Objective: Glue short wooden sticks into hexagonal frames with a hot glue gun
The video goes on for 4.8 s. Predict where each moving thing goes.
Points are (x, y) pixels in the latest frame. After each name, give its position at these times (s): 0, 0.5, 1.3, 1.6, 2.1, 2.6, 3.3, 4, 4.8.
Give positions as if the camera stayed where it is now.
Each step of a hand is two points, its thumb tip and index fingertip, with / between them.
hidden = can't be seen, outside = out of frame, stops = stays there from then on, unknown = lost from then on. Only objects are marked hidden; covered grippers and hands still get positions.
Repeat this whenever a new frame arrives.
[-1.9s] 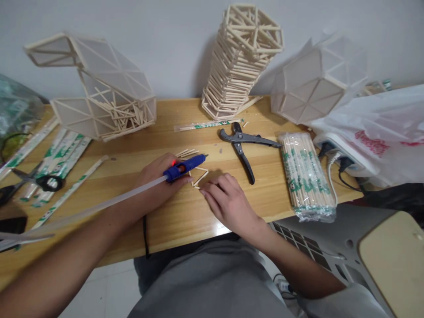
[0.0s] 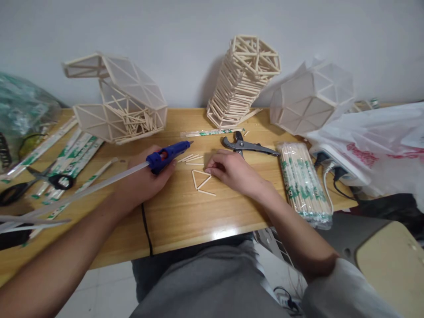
blue hot glue gun: (167, 155) (181, 180) (165, 156) (164, 156) (168, 159) (175, 166) (177, 166) (175, 162) (183, 166)
short wooden stick: (194, 163) (194, 163) (193, 163) (198, 157) (221, 177) (216, 179) stops
left hand: (173, 161)/(162, 165) (188, 187)/(177, 187) (176, 158)/(162, 165) (175, 158)/(160, 166) (174, 162)/(168, 173) (181, 167)/(171, 183) (183, 168)/(169, 185) (182, 167)/(170, 174) (186, 174)/(182, 169)
right hand: (210, 168)/(208, 172) (213, 166)/(213, 170) (198, 163)/(197, 165) (206, 157)/(200, 161) (224, 179)/(218, 179) (218, 181)/(213, 182) (218, 182)/(213, 182) (224, 186)/(215, 181) (218, 186)/(214, 182)

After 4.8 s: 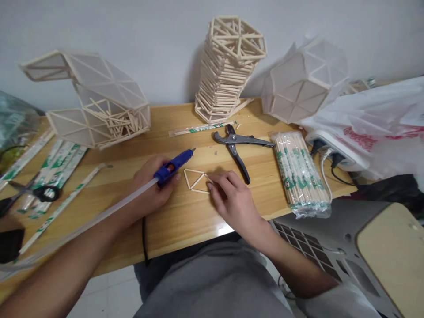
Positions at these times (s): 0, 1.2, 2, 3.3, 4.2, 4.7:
blue hot glue gun: (174, 166) (183, 176) (182, 175) (176, 183) (183, 186) (182, 186)
left hand: (177, 174)/(173, 169) (189, 185)/(188, 171) (189, 185)/(187, 172) (179, 190)/(173, 193) (187, 194)/(181, 195) (187, 193)/(179, 196)
right hand: (211, 184)/(207, 180) (208, 196)/(204, 186) (206, 200)/(205, 196) (213, 199)/(212, 185) (213, 199)/(208, 186) (212, 197)/(208, 187)

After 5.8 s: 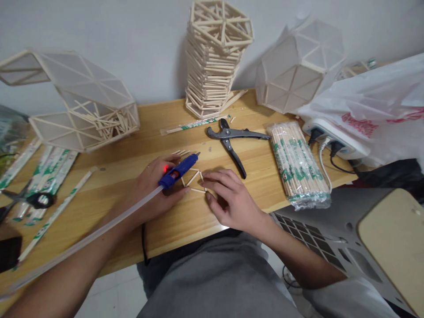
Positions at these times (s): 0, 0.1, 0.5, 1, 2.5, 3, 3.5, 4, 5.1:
blue hot glue gun: (178, 171) (178, 172) (181, 176) (183, 178) stops
left hand: (187, 185)/(179, 170) (187, 185)/(180, 171) (183, 186)/(182, 175) (187, 186)/(185, 177) (187, 185)/(184, 175) (187, 185)/(184, 177) (188, 185)/(184, 178) (185, 186)/(185, 178) (176, 187)/(186, 179)
right hand: (210, 195)/(198, 187) (210, 195)/(197, 187) (210, 195)/(198, 188) (210, 195)/(195, 188) (209, 195)/(196, 188) (208, 195)/(196, 188) (207, 194)/(199, 188) (207, 194)/(198, 188) (201, 193)/(193, 193)

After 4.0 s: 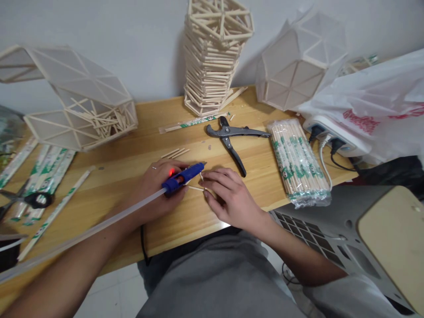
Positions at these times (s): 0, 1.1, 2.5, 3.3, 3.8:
left hand: (184, 184)/(184, 176) (176, 185)/(186, 177) (179, 183)/(186, 175) stops

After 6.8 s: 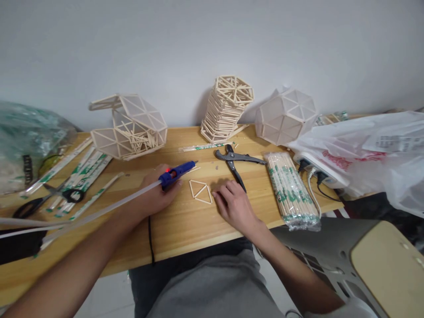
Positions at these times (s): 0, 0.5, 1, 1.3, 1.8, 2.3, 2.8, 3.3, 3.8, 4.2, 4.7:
right hand: (215, 192)/(215, 198) (215, 192)/(214, 197) (219, 194)/(217, 193) (215, 194)/(215, 196) (215, 190)/(215, 195) (227, 190)/(226, 192) (219, 192)/(218, 194) (223, 194)/(215, 199) (244, 177)/(237, 175) (221, 183)/(223, 184) (213, 186)/(211, 191)

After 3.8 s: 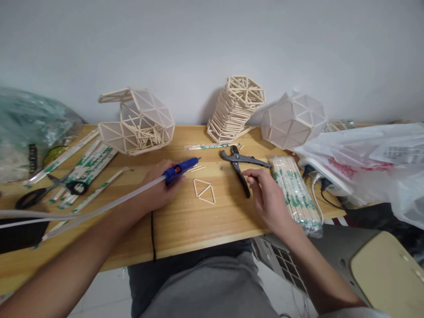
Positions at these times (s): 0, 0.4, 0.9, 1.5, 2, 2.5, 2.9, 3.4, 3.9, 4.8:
blue hot glue gun: (180, 170) (180, 170) (180, 170) (181, 171) (180, 169) (177, 167) (169, 164) (168, 165) (186, 185) (171, 165)
short wooden stick: (199, 169) (199, 169) (199, 169) (199, 169) (199, 169) (199, 169) (196, 170) (200, 166) (211, 159) (201, 165)
left hand: (181, 175)/(176, 175) (181, 175)/(175, 176) (180, 175)/(174, 176) (181, 175)/(175, 176) (180, 174)/(174, 176) (180, 172)/(174, 174) (176, 168)/(168, 171) (175, 169)/(168, 171) (190, 191)/(183, 193) (178, 168)/(167, 173)
right hand: (251, 179)/(243, 176) (225, 183)/(227, 185) (217, 187)/(214, 191) (239, 179)/(237, 181) (209, 169)/(206, 172) (207, 165)/(205, 169) (192, 173)/(201, 173) (197, 165)/(199, 168) (208, 153)/(209, 158) (205, 164)/(203, 166)

